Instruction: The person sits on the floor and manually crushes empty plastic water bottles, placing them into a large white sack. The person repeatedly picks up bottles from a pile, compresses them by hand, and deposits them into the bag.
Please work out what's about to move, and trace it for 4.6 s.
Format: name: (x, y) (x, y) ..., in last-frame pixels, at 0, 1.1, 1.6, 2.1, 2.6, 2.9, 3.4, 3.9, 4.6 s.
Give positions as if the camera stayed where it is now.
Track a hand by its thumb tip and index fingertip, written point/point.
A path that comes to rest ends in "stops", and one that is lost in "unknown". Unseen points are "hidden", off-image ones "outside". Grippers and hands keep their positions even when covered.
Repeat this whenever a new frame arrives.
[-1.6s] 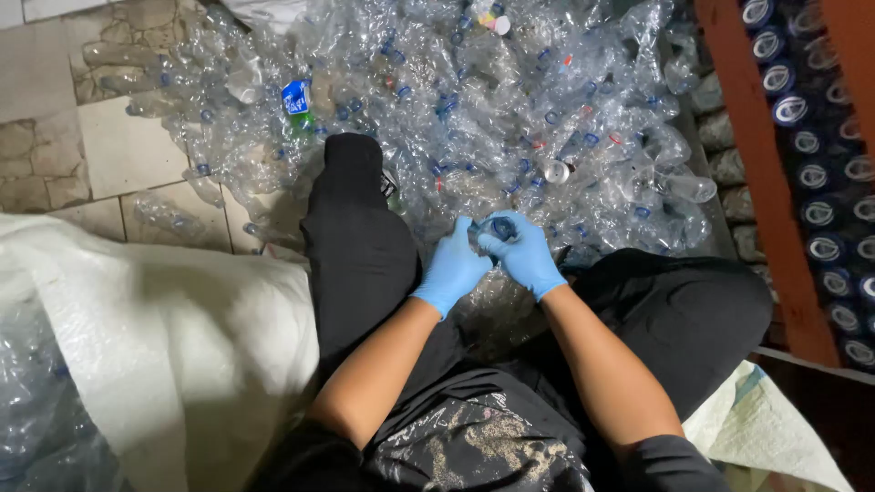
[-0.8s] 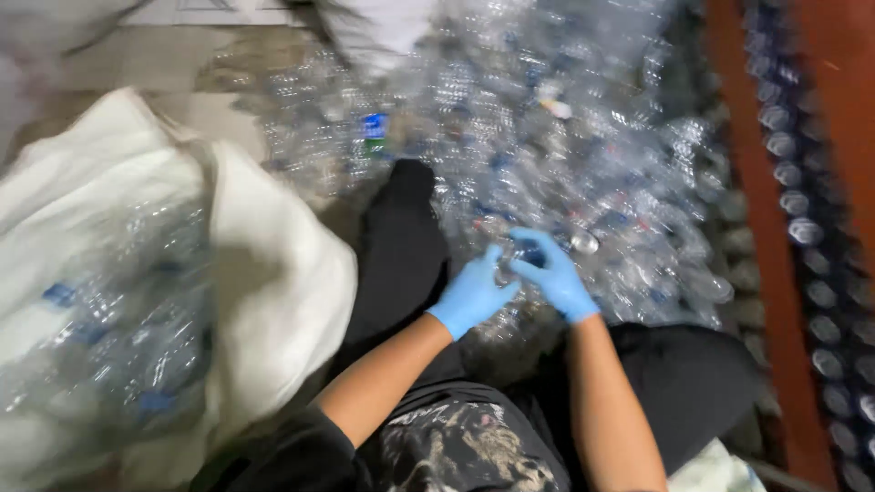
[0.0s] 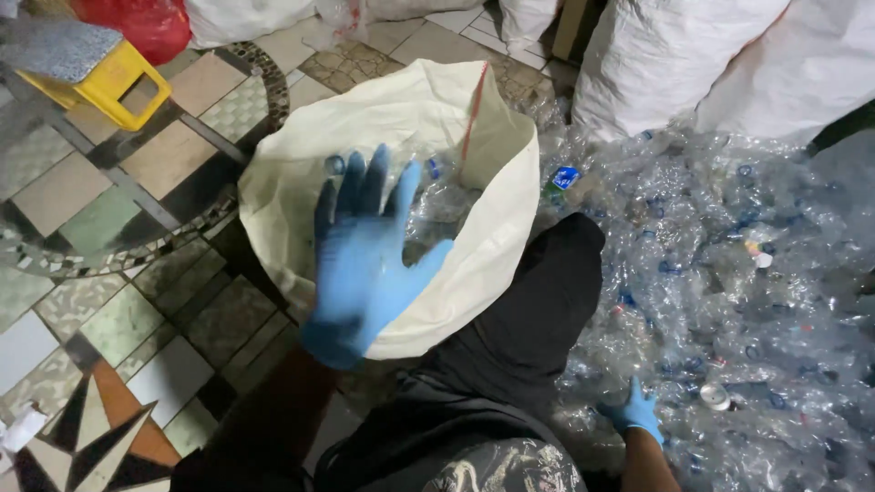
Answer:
clear plastic bottle: hidden outside outside (859, 370) (865, 398) (861, 411) (831, 366) (836, 361) outside
left hand: (444, 237)/(412, 155) (754, 391)/(753, 392) (681, 373)/(747, 430) (722, 440)/(714, 432) (708, 465)/outside (701, 450)/(720, 490) (701, 447)/(705, 431) (715, 429)/(691, 431) (736, 456)/(724, 448)
right hand: (599, 406)/(636, 376) (750, 390)/(787, 366) (786, 401)/(778, 380) (716, 385)/(729, 374) (820, 424)/(754, 395) (818, 428)/(792, 433) (750, 357)/(731, 369) (737, 348)/(717, 350) (818, 368)/(757, 391)

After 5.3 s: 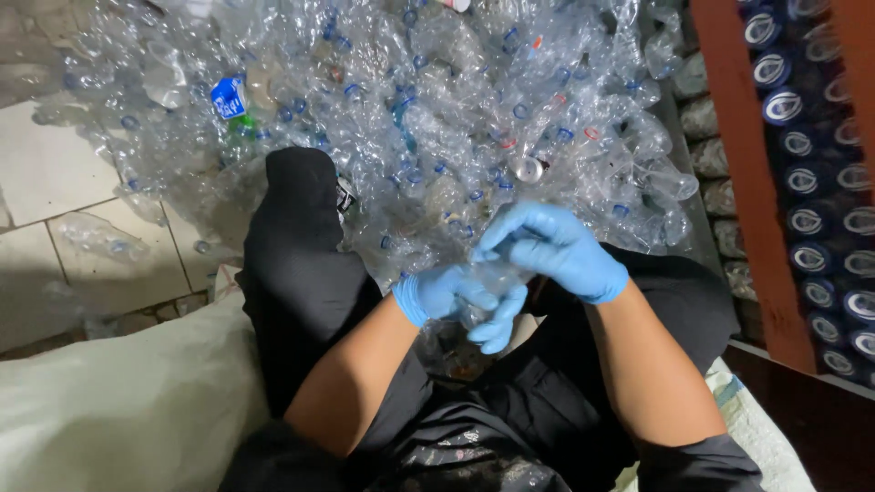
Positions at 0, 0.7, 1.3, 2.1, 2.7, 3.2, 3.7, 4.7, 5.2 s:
clear plastic bottle: (492, 280) (497, 347) (477, 393) outside hidden hidden hidden hidden hidden
clear plastic bottle: hidden hidden hidden hidden hidden outside (541, 283) (524, 284) (500, 236)
left hand: (493, 304)/(499, 315) (502, 313)/(486, 319) (497, 300)/(470, 274) outside outside (444, 242)/(448, 179) (514, 294)/(521, 229) (522, 321)/(525, 322) (485, 263)/(499, 207)
right hand: (509, 257)/(486, 247) (496, 262)/(510, 265) (484, 246)/(487, 257) (449, 286)/(459, 238) (432, 280)/(436, 243) (519, 212)/(507, 204) (572, 264)/(488, 196) (527, 260)/(518, 210) (523, 191)/(545, 174)

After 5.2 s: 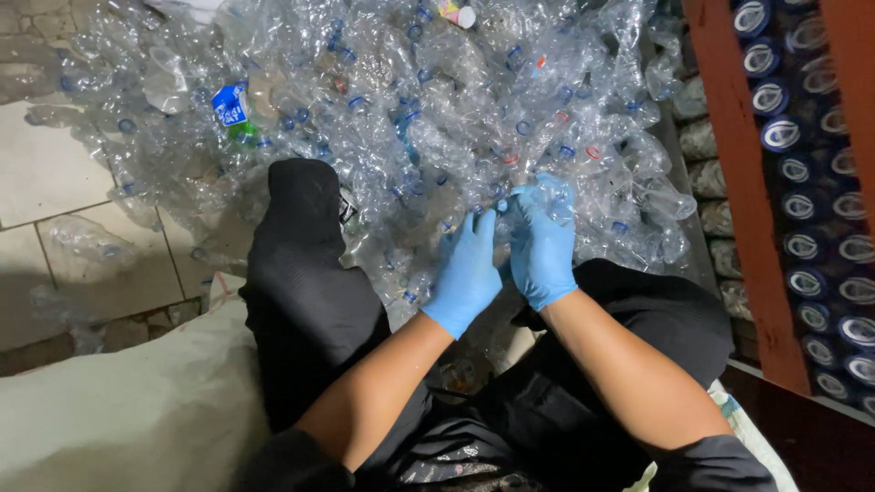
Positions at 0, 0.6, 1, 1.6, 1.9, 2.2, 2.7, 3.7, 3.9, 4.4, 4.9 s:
clear plastic bottle: (506, 232) (504, 275) (502, 284) (468, 241) (473, 259) (499, 298) (481, 297) outside outside hidden hidden
left hand: (482, 268)/(495, 212) (536, 317)/(524, 313) (520, 304)/(514, 305) (499, 253)/(464, 253) (520, 290)/(487, 293) (521, 355)/(493, 352) (508, 298)/(472, 318) outside outside outside (470, 257)/(493, 184)
right hand: (520, 196)/(541, 180) (486, 273)/(479, 237) (507, 277)/(462, 233) (487, 194)/(502, 209) (483, 226)/(509, 245) (481, 307)/(507, 318) (478, 260)/(492, 266) (445, 273)/(463, 237) (451, 255)/(480, 241) (468, 235)/(470, 215) (524, 234)/(494, 202)

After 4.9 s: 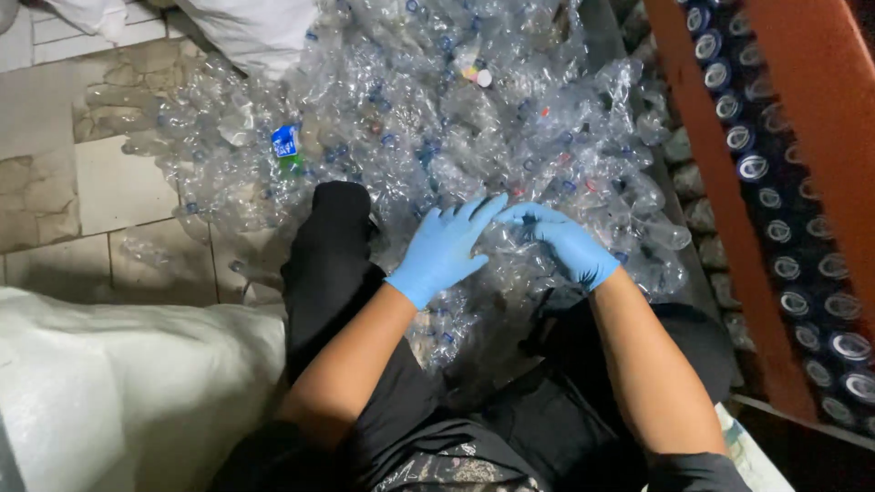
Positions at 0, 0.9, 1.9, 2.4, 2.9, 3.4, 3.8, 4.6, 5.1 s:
clear plastic bottle: (509, 235) (491, 246) (497, 260) (486, 227) (487, 248) (491, 247) (492, 256) (475, 224) (212, 375)
left hand: (480, 258)/(501, 192) (498, 260)/(487, 260) (493, 270)/(488, 251) (487, 234)/(478, 208) (502, 246)/(487, 248) (504, 246)/(486, 245) (502, 274)/(489, 244) (472, 238)/(463, 199) (286, 394)/(173, 300)
right hand: (527, 237)/(502, 210) (514, 241)/(491, 209) (503, 277)/(510, 246) (505, 247)/(501, 181) (504, 259)/(489, 217) (502, 251)/(482, 209) (507, 245)/(507, 236) (493, 229)/(487, 181) (490, 264)/(487, 246)

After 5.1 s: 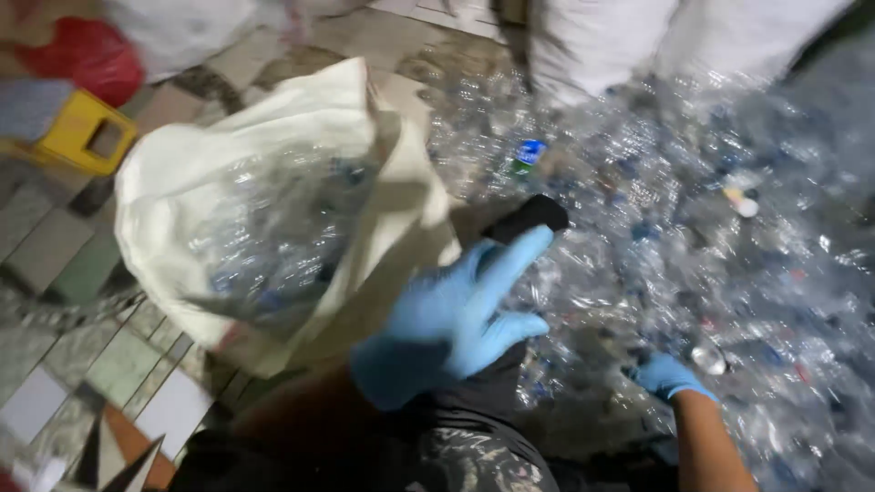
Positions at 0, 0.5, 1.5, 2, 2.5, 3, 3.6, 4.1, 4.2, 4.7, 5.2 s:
clear plastic bottle: (495, 284) (355, 236) hidden hidden hidden hidden hidden hidden hidden hidden hidden
clear plastic bottle: hidden hidden (684, 339) (715, 362) (703, 387) (707, 374) (686, 363) (675, 409) (682, 417) (684, 405) (609, 318)
left hand: (539, 331)/(543, 225) (344, 254)/(285, 178) (655, 387)/(665, 312) (681, 397)/(698, 397) (682, 419)/(684, 426) (705, 395)/(699, 388) (652, 351)/(679, 331) (643, 441)/(645, 430) (643, 453)/(653, 435) (664, 443)/(662, 431) (624, 354)/(614, 325)
right hand: (626, 370)/(630, 353) (576, 383)/(615, 347) (710, 316)/(706, 308) (797, 364)/(773, 314) (717, 351)/(719, 367) (719, 344)/(728, 357) (727, 343)/(713, 359) (704, 376)/(710, 398) (700, 380)/(710, 403) (716, 366)/(717, 381) (722, 320)/(694, 317)

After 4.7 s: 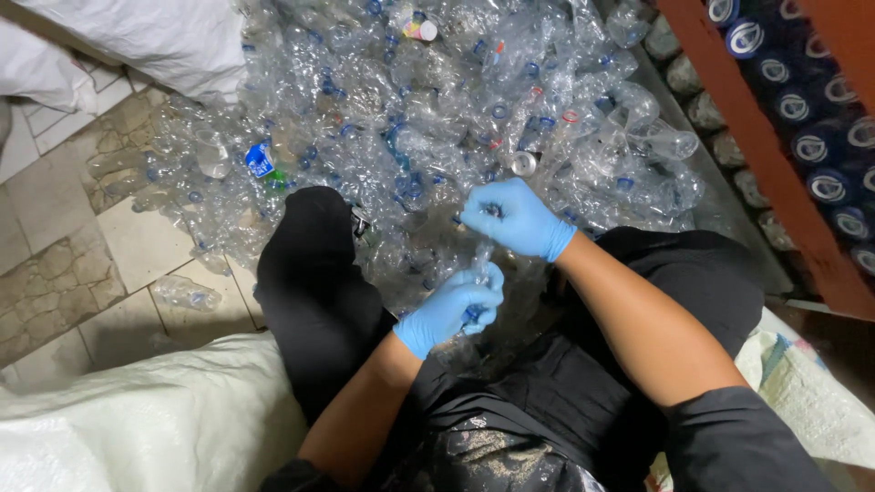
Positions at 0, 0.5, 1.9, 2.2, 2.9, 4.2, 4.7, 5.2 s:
clear plastic bottle: (481, 262) (343, 293) hidden hidden hidden hidden hidden hidden
clear plastic bottle: hidden hidden hidden hidden hidden (486, 255) (476, 266) (467, 253)
left hand: (500, 298)/(494, 289) (369, 315)/(361, 285) (361, 421)/(355, 384) (375, 420)/(367, 380) (380, 429)/(371, 392) (493, 293)/(480, 269) (461, 279)/(500, 296) (484, 264)/(492, 269)
right hand: (465, 218)/(477, 227) (440, 177)/(434, 186) (491, 309)/(483, 288) (464, 295)/(465, 275) (449, 297)/(427, 272) (492, 223)/(497, 227) (484, 191)/(446, 194) (458, 225)/(453, 206)

